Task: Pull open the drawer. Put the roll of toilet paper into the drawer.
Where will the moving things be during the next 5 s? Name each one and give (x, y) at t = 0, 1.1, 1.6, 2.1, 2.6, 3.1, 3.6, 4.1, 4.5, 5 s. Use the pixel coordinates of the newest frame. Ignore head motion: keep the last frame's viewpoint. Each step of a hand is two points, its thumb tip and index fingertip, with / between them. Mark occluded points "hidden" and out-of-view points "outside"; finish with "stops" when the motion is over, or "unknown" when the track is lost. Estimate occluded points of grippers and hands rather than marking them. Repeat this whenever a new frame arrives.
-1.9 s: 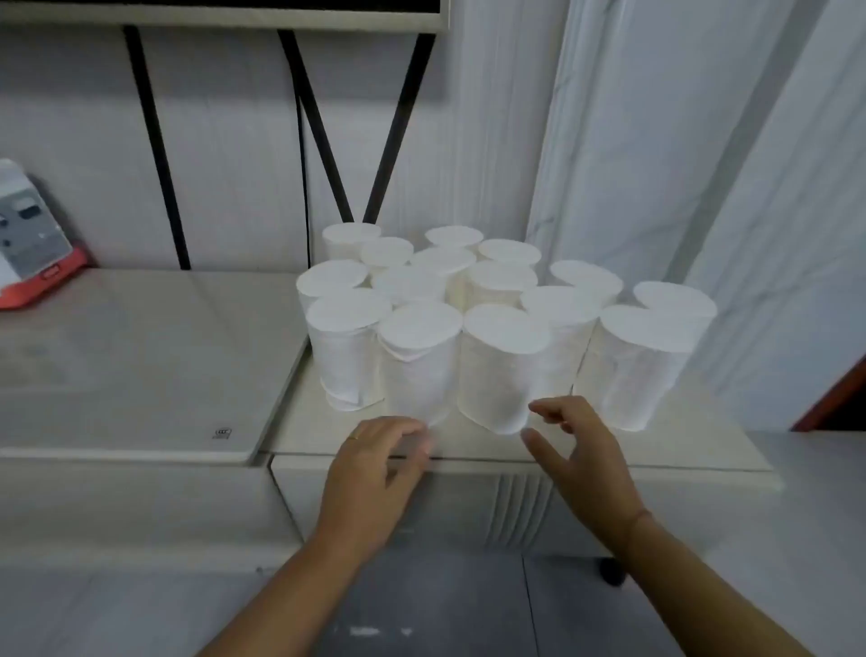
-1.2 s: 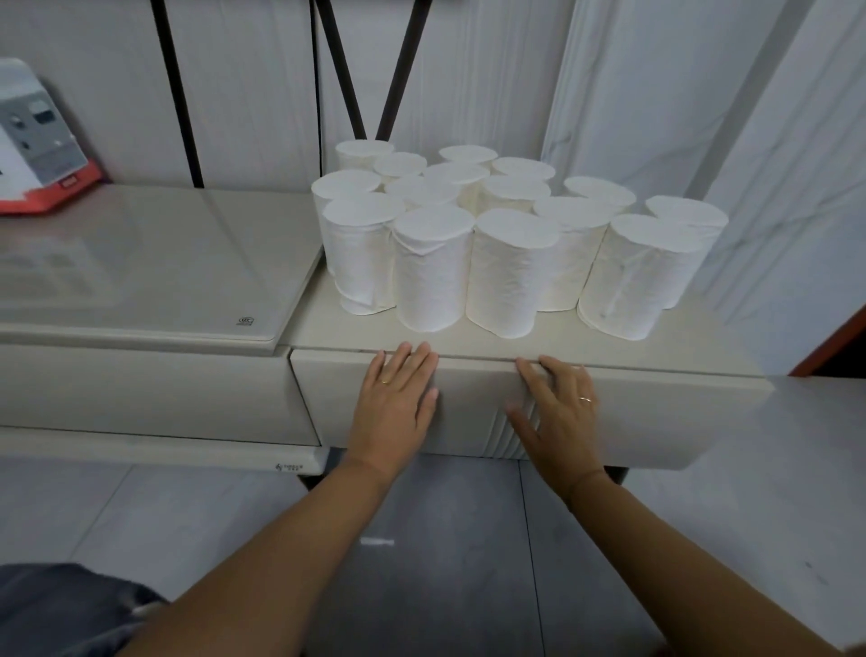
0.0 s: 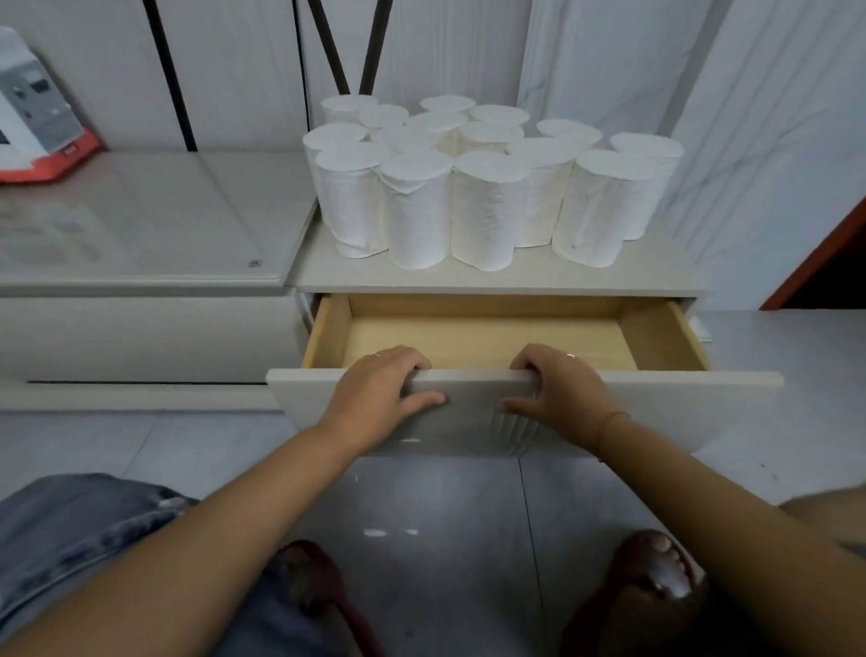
wooden drawer with gray front: (501, 379) (505, 428) stops
white toilet paper roll: (487, 211) (487, 211) (486, 207) (462, 257) (413, 347) (355, 341) (350, 327) stops
white toilet paper roll: (417, 210) (417, 210) (417, 210) (417, 210) (417, 210) (417, 210) (417, 210) (420, 216) (441, 347) (426, 369)
left hand: (446, 393)/(427, 373) (415, 407)/(410, 390) (358, 346)/(322, 297) (359, 335)/(322, 293) (355, 328)/(325, 295) (352, 326)/(324, 295) (353, 328)/(324, 297) stops
right hand: (497, 401)/(514, 374) (491, 361)/(507, 330) (468, 209)/(519, 181) (457, 280)/(490, 228) (412, 378)/(420, 323) (363, 333)/(372, 340) (398, 242)/(452, 209) (388, 223)/(447, 180) (421, 377)/(445, 305) (425, 369)/(434, 331)

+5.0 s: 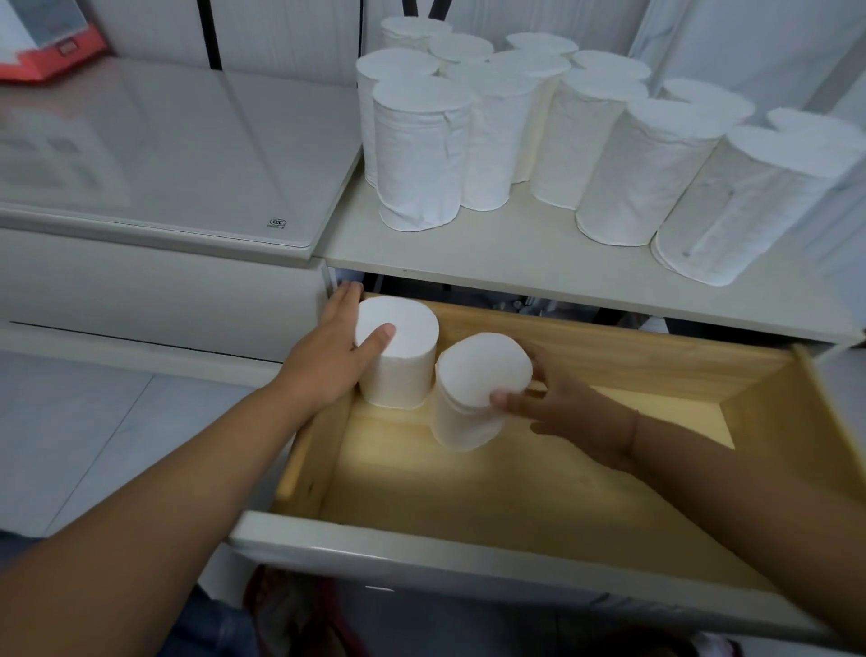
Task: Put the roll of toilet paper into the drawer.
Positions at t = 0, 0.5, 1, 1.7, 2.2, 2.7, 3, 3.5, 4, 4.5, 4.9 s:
white toilet paper roll: (479, 390) (401, 415) (381, 409) (389, 398) stops
white toilet paper roll: (421, 153) (421, 153) (421, 153) (412, 153) (437, 186) (506, 381) (501, 388) (425, 476) (364, 475) stops
white toilet paper roll: (494, 137) (494, 137) (494, 137) (494, 137) (494, 137) (494, 137) (494, 137) (494, 137) (494, 137) (479, 137) (490, 194)
left hand: (389, 321)/(359, 282) (384, 317)/(376, 279) stops
right hand: (482, 394)/(493, 340) (404, 401)/(417, 420) (403, 366)/(415, 403) (370, 109)/(429, 87) (407, 165)/(472, 130) (490, 400)/(532, 349) (514, 347)/(523, 310) (441, 462)/(454, 477) (454, 283)/(478, 304) (450, 133)/(513, 119) (473, 213)/(516, 165)

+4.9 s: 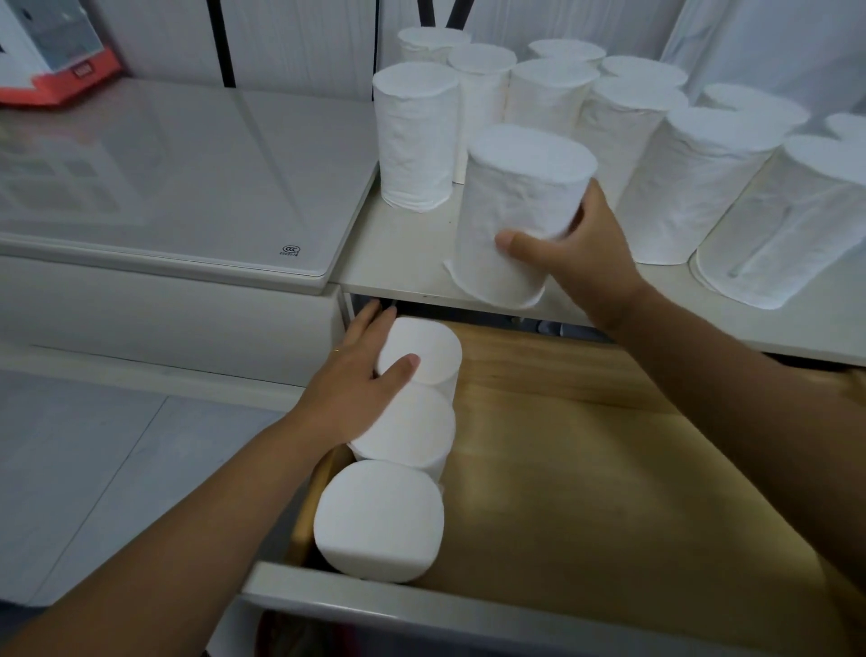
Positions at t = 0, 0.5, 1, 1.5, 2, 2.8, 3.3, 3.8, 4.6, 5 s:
white toilet paper roll: (516, 215) (540, 410) (517, 390) (500, 388) (510, 380) stops
white toilet paper roll: (415, 137) (415, 137) (415, 137) (415, 137) (415, 137) (410, 135) (520, 221) (647, 409) (608, 464) (504, 469)
left hand: (415, 352)/(396, 298) (412, 351)/(395, 299) (452, 365)/(440, 310) (481, 391)/(473, 320) (460, 327)/(451, 282) (436, 328)/(410, 264) (440, 335)/(412, 270) (505, 407)/(498, 334) stops
right hand: (498, 237)/(543, 183) (538, 453)/(546, 365) (531, 380)/(528, 381) (543, 353)/(542, 375) (444, 147)/(484, 119) (377, 148)/(448, 97) (483, 257)/(534, 173) (615, 456)/(639, 360) (620, 433)/(618, 424) (526, 456)/(519, 460)

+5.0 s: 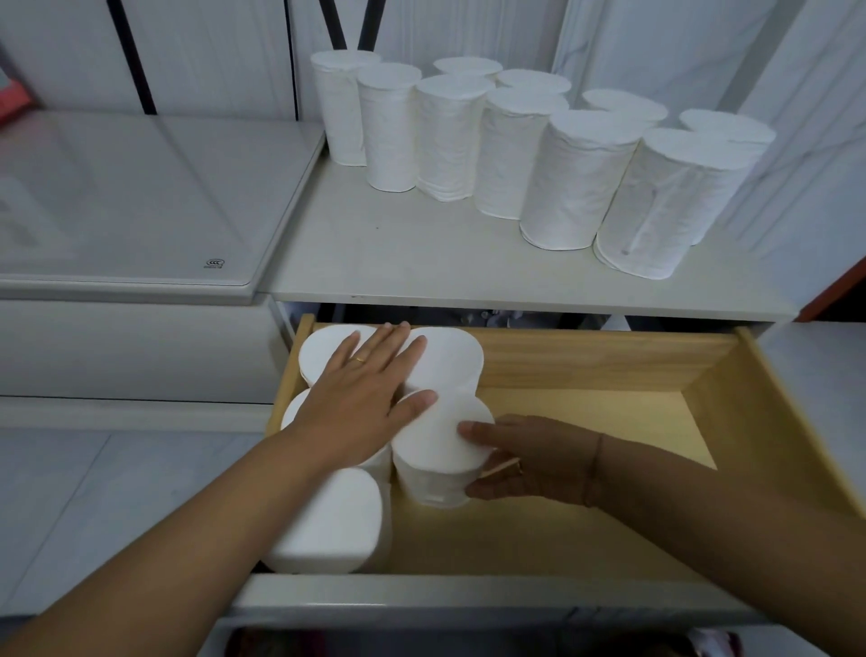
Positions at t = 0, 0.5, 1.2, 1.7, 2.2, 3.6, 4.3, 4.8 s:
white toilet paper roll: (666, 205) (666, 205) (655, 208) (622, 341) (573, 415) (433, 527) stops
white toilet paper roll: (575, 180) (575, 180) (575, 180) (575, 180) (575, 180) (575, 180) (565, 180) (573, 242)
left hand: (428, 388)/(423, 326) (455, 385)/(448, 324) (477, 390)/(467, 327) (476, 389)/(467, 328) (477, 389)/(467, 328) (475, 393)/(465, 332) (456, 359)/(434, 298) (457, 365)/(437, 306)
right hand: (458, 432)/(460, 441) (554, 313)/(588, 304) (637, 216)/(669, 192) (639, 391)/(601, 332) (604, 455)/(567, 392) (438, 507)/(437, 510) (535, 134)/(628, 92) (551, 212)/(617, 156)

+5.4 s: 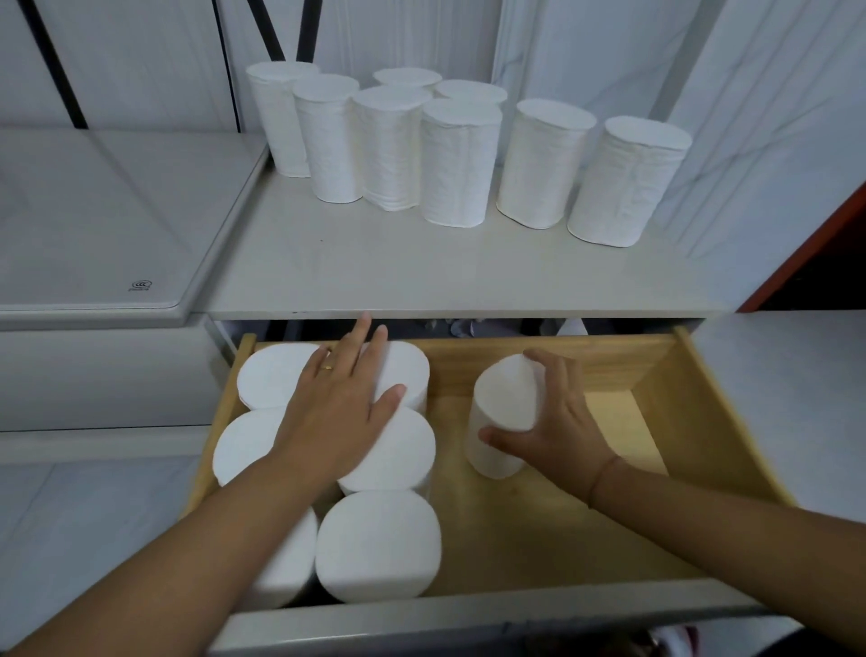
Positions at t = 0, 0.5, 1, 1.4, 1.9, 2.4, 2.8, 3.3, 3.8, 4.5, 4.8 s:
white toilet paper roll: (506, 415) (505, 416) (469, 392) (473, 393) (485, 382) stops
white toilet paper roll: (626, 182) (626, 182) (626, 182) (626, 182) (626, 182) (612, 191) (652, 312) (581, 412) (531, 465) (486, 455) (486, 455)
left hand: (398, 380)/(382, 322) (405, 388)/(403, 338) (407, 390)/(404, 337) (446, 394)/(443, 330) (489, 384)/(476, 324) (488, 383)/(474, 326) (485, 381)/(474, 326) (485, 380)/(473, 326) (485, 379)/(475, 323) (484, 396)/(480, 336) (488, 389)/(476, 326)
right hand: (480, 435)/(524, 350) (516, 396)/(514, 408) (464, 378)/(476, 389) (484, 366)/(491, 392) (611, 207)/(677, 187) (583, 207)/(618, 178) (643, 367)/(609, 304) (586, 461)/(564, 391) (561, 455)/(529, 443) (534, 315)/(536, 354) (544, 195)/(599, 167)

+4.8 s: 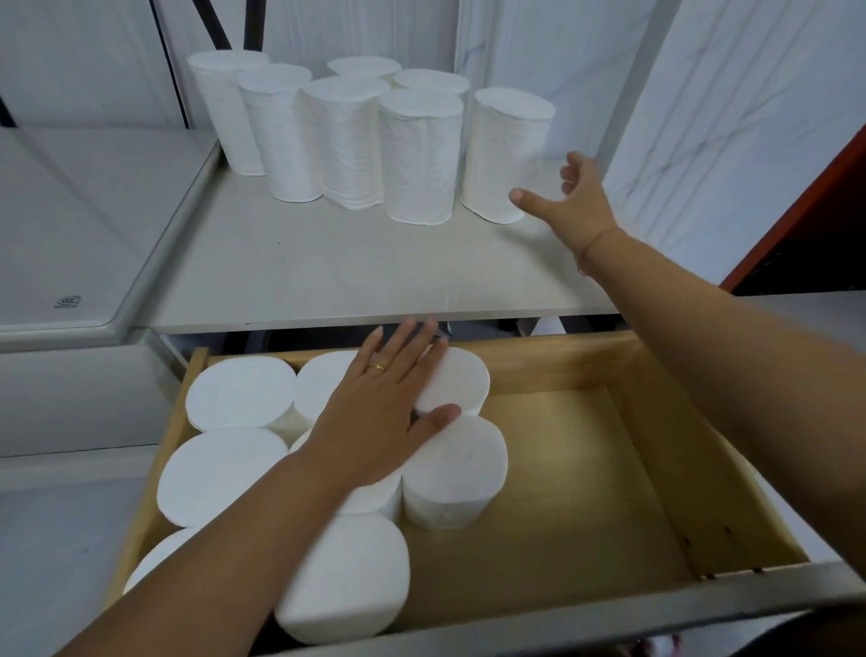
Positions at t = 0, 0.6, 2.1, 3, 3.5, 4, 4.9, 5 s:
white toilet paper roll: (505, 156) (502, 178) (578, 517) (470, 554) stops
white toilet paper roll: (421, 157) (421, 157) (421, 157) (421, 157) (421, 157) (417, 162) (575, 400) (571, 405)
left hand: (456, 398)/(443, 331) (446, 386)/(427, 318) (458, 411)/(453, 342) (451, 389)/(432, 319) (390, 338)/(366, 284) (391, 338)/(367, 282) (484, 412)/(470, 341) (484, 412)/(470, 343)
right hand: (510, 190)/(566, 160) (482, 185)/(525, 155) (592, 504)/(559, 480) (492, 453)/(514, 427) (415, 192)/(464, 167) (389, 170)/(432, 148) (577, 442)/(562, 373) (570, 444)/(560, 378)

